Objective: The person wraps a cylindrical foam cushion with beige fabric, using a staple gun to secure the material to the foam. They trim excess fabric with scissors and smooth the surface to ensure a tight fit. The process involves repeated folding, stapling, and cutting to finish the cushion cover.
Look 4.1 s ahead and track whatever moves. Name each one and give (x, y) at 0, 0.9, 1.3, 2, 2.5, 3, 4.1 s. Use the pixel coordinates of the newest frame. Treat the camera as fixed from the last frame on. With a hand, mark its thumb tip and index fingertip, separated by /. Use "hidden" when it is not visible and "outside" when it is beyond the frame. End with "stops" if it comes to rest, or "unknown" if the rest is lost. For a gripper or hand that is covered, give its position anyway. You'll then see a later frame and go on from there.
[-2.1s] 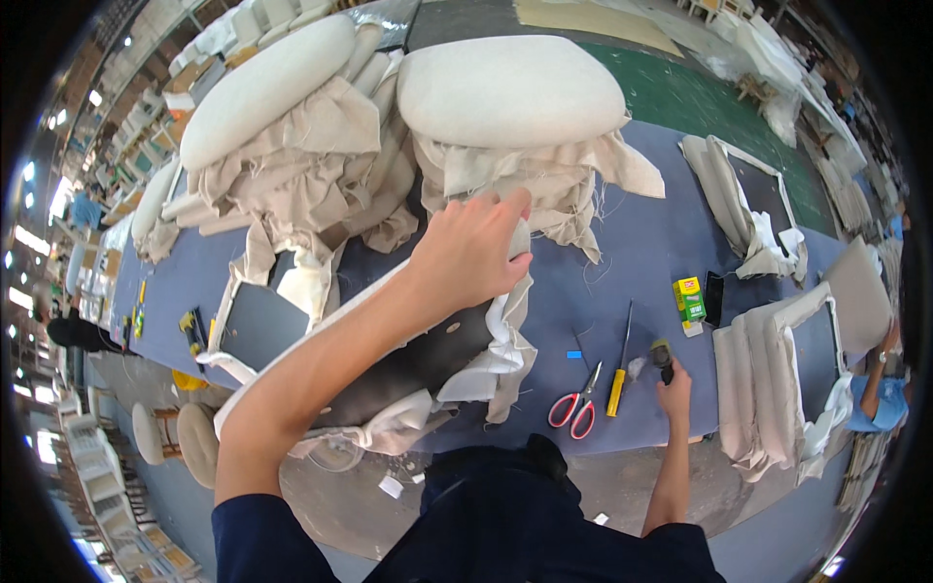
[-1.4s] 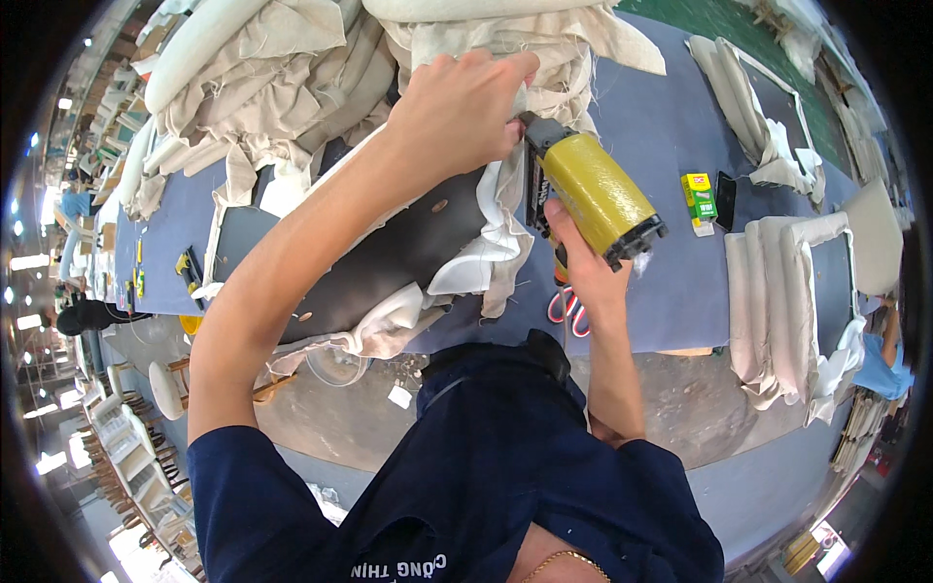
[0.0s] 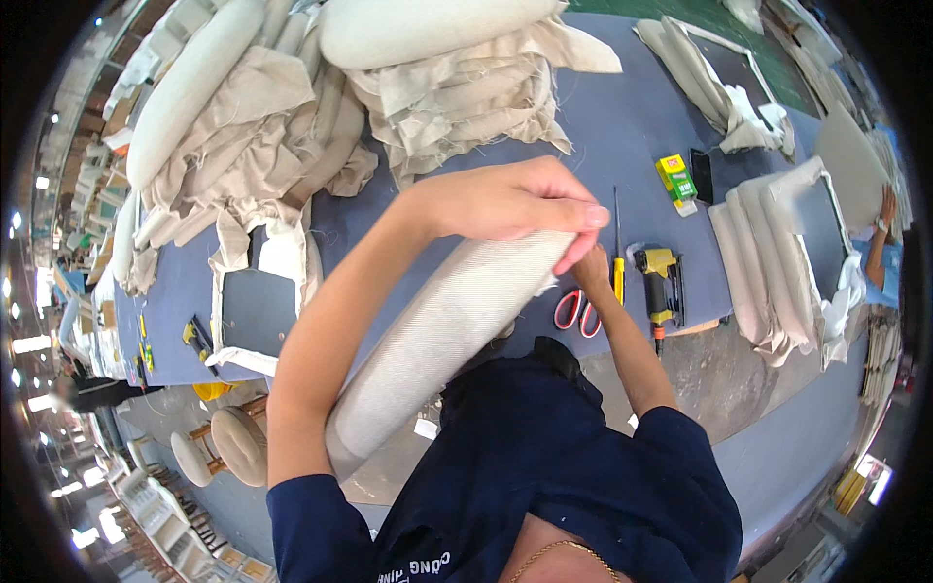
beige fabric-covered seat cushion: (437, 335) (451, 362) (438, 387) (457, 402) (439, 401) (439, 294) (437, 300)
thin metal upholstery needle: (596, 257) (694, 336) (558, 253) hidden hidden hidden (462, 326)
left hand: (607, 224)/(557, 262) (590, 172)/(585, 253) (562, 317)/(588, 287) (353, 492)/(362, 451) (340, 458)/(344, 441) (342, 298)/(358, 270) (460, 377)/(435, 365)
right hand: (570, 253)/(573, 240) (696, 314)/(684, 288) (625, 233)/(616, 201) (574, 294)/(567, 318) (530, 300)/(532, 314) (597, 272)/(595, 281) (446, 369)/(456, 357)

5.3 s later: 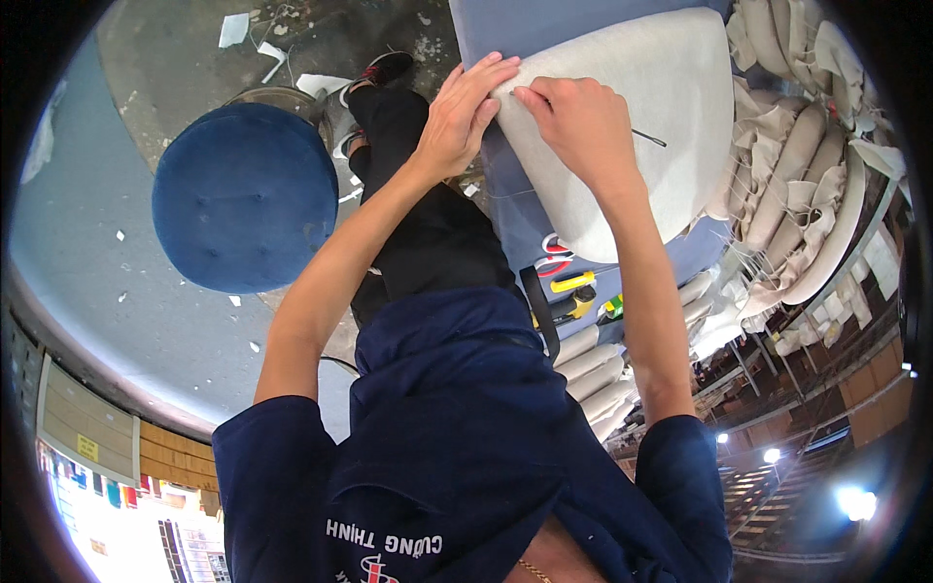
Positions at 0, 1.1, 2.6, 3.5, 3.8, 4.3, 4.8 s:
beige fabric-covered seat cushion: (634, 131) (628, 134) (655, 115) (752, 288) (750, 309) (792, 266) (775, 334)
thin metal upholstery needle: (637, 133) (637, 143) (657, 218) hidden hidden hidden hidden
left hand: (501, 98)/(515, 69) (480, 87)/(505, 73) (513, 82)/(491, 70) (725, 219)/(763, 256) (741, 231)/(786, 264) (848, 281)/(890, 262) (839, 337)/(868, 317)
right hand: (520, 94)/(540, 103) (524, 104)/(542, 115) (624, 144)/(614, 157) (709, 336)/(712, 331) (732, 349)/(735, 343) (695, 297)/(695, 285) (557, 272)/(566, 289)

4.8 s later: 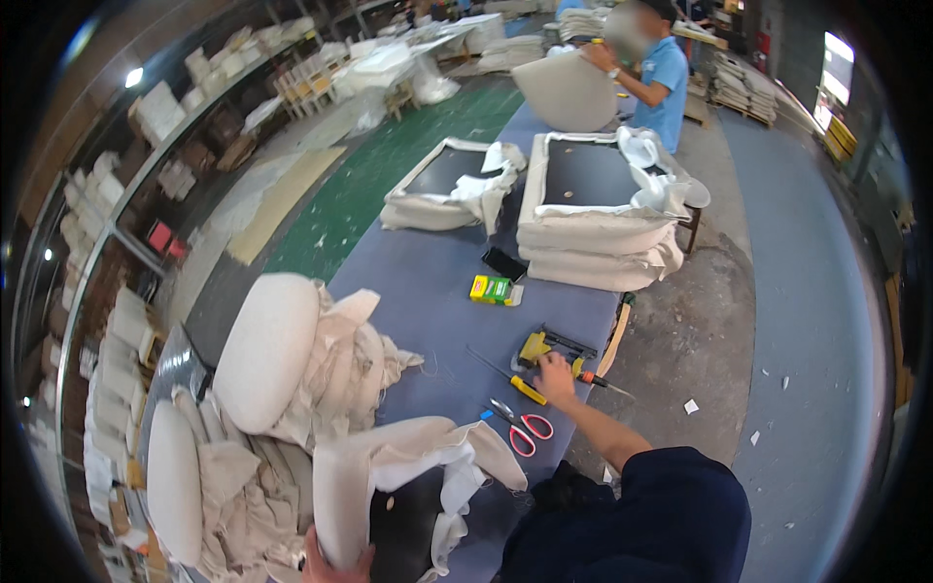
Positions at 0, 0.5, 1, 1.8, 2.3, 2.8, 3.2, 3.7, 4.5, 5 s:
beige fabric-covered seat cushion: (397, 496) (375, 489) (374, 462) (386, 482) (386, 494) (380, 488) (377, 499) (375, 510) (383, 524) (384, 534)
yellow pneumatic staple gun: (551, 354) (545, 341) (469, 402) (440, 390) (444, 416) (444, 413) (400, 434) (412, 465) (408, 466) (424, 496)
left hand: (364, 547)/(313, 527) (363, 481)/(336, 462) (346, 360)/(355, 370) (393, 390)/(382, 347) (389, 417)/(374, 351) (361, 400)/(353, 379) (358, 427)/(339, 382) (369, 463)/(347, 404) (360, 463)/(336, 425) (373, 495)/(349, 443)
right hand: (536, 380)/(538, 357) (560, 357)/(553, 328) (469, 426)/(472, 409) (436, 410)/(442, 391) (442, 439)/(447, 421) (446, 434)/(448, 413) (398, 445)/(399, 424) (413, 480)/(412, 463) (407, 476)/(406, 458) (429, 509)/(423, 487)

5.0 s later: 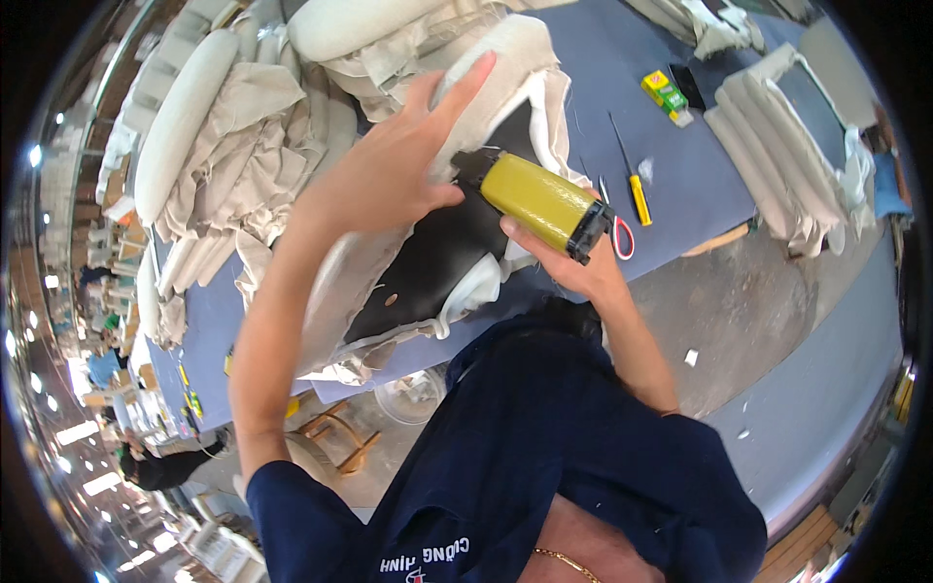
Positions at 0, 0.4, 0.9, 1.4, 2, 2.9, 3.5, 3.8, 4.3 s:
beige fabric-covered seat cushion: (437, 226) (422, 227) (414, 249) (415, 227) (393, 263) (386, 264) (376, 272) (398, 221) (398, 221)
yellow pneumatic staple gun: (536, 204) (513, 202) (448, 204) (485, 224) (411, 238) (408, 288) (389, 341) (384, 336) hidden
left hand: (458, 165)/(496, 68) (376, 129)/(383, 129) (359, 209)/(330, 136) (344, 209)/(350, 157) (327, 288)/(292, 259) (300, 315)/(319, 298) (348, 369)/(291, 330) (361, 348)/(309, 286) (344, 296)/(311, 254)
right hand: (506, 231)/(516, 200) (475, 229)/(486, 198) (427, 251)/(438, 215) (446, 258)/(459, 237) (396, 282)/(403, 253) (398, 328)/(400, 307) (395, 378)/(387, 349) (417, 369)/(399, 337) (374, 350)/(386, 316)

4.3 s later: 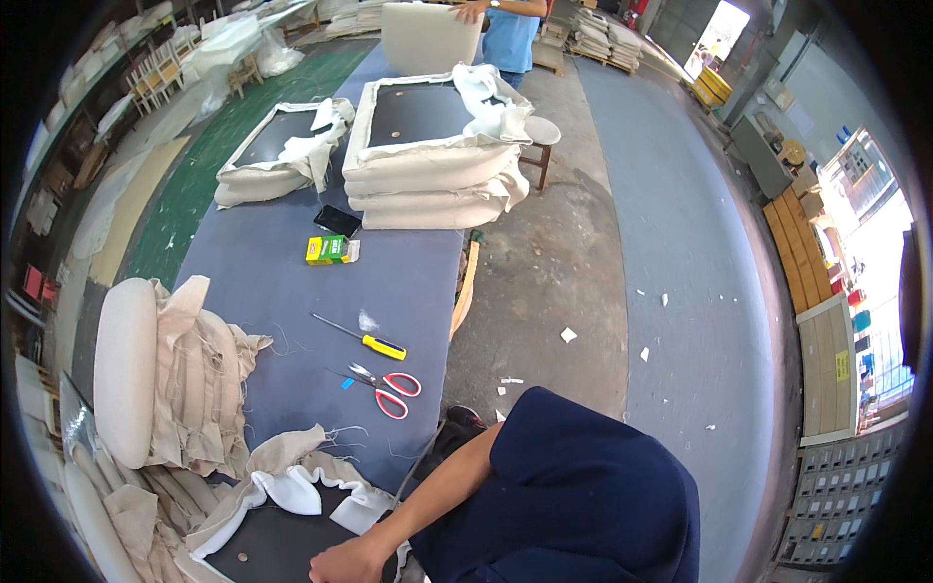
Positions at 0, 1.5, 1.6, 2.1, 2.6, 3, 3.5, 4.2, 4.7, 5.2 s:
beige fabric-covered seat cushion: (284, 525) (250, 495) (255, 487) (283, 512) stops
yellow pneumatic staple gun: hidden (262, 390) (273, 356) (330, 430) (365, 401) (339, 382) (359, 396) (348, 432) (322, 440) (349, 474)
strip of staples: hidden hidden hidden hidden hidden hidden (374, 249) (396, 276) (334, 399) hidden
left hand: outside (260, 450)/(216, 434) (278, 449)/(242, 442) (341, 513)/(321, 503) (344, 498)/(330, 492) (335, 485)/(324, 483) (363, 506)/(344, 496) (353, 517)/(334, 504) (347, 516)/(333, 498) (351, 506)/(344, 503)
right hand: outside (260, 396)/(233, 400) (283, 332)/(247, 354) (365, 366)/(378, 382) (363, 257)/(369, 257) (371, 256)/(376, 257) (372, 257)/(376, 255) (403, 294)/(406, 300) (349, 389)/(343, 385) (354, 393)/(345, 402)

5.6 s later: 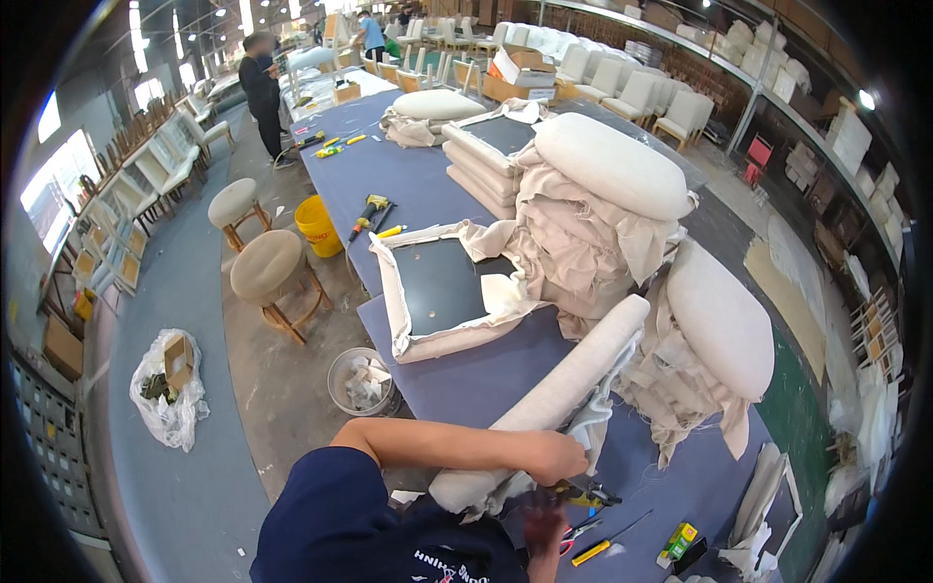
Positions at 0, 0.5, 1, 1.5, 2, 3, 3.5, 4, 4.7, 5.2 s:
beige fabric-covered seat cushion: (561, 401) (561, 401) (561, 401) (545, 394) (525, 368) (540, 379) (544, 377) (539, 374) (539, 370) (582, 379)
yellow pneumatic staple gun: (580, 493) (694, 518) (685, 522) (573, 520) (534, 434) (504, 433) (540, 446) (522, 436) (508, 437) (611, 514)
left hand: (547, 478)/(557, 468) (613, 493)/(630, 470) (620, 448)/(651, 394) (556, 358)/(581, 319) (492, 325)/(501, 328) (462, 386)/(510, 338) (476, 366)/(495, 358) (459, 339)/(489, 354) (462, 338)/(491, 355) (545, 402)/(535, 396)
right hand: (558, 505)/(553, 487) (712, 534)/(711, 511) (675, 523)/(684, 523) (560, 517)/(576, 513) (510, 438)/(520, 433) (480, 433)/(489, 429) (504, 446)/(515, 433) (486, 438)/(495, 427) (480, 443)/(490, 432) (601, 515)/(618, 505)

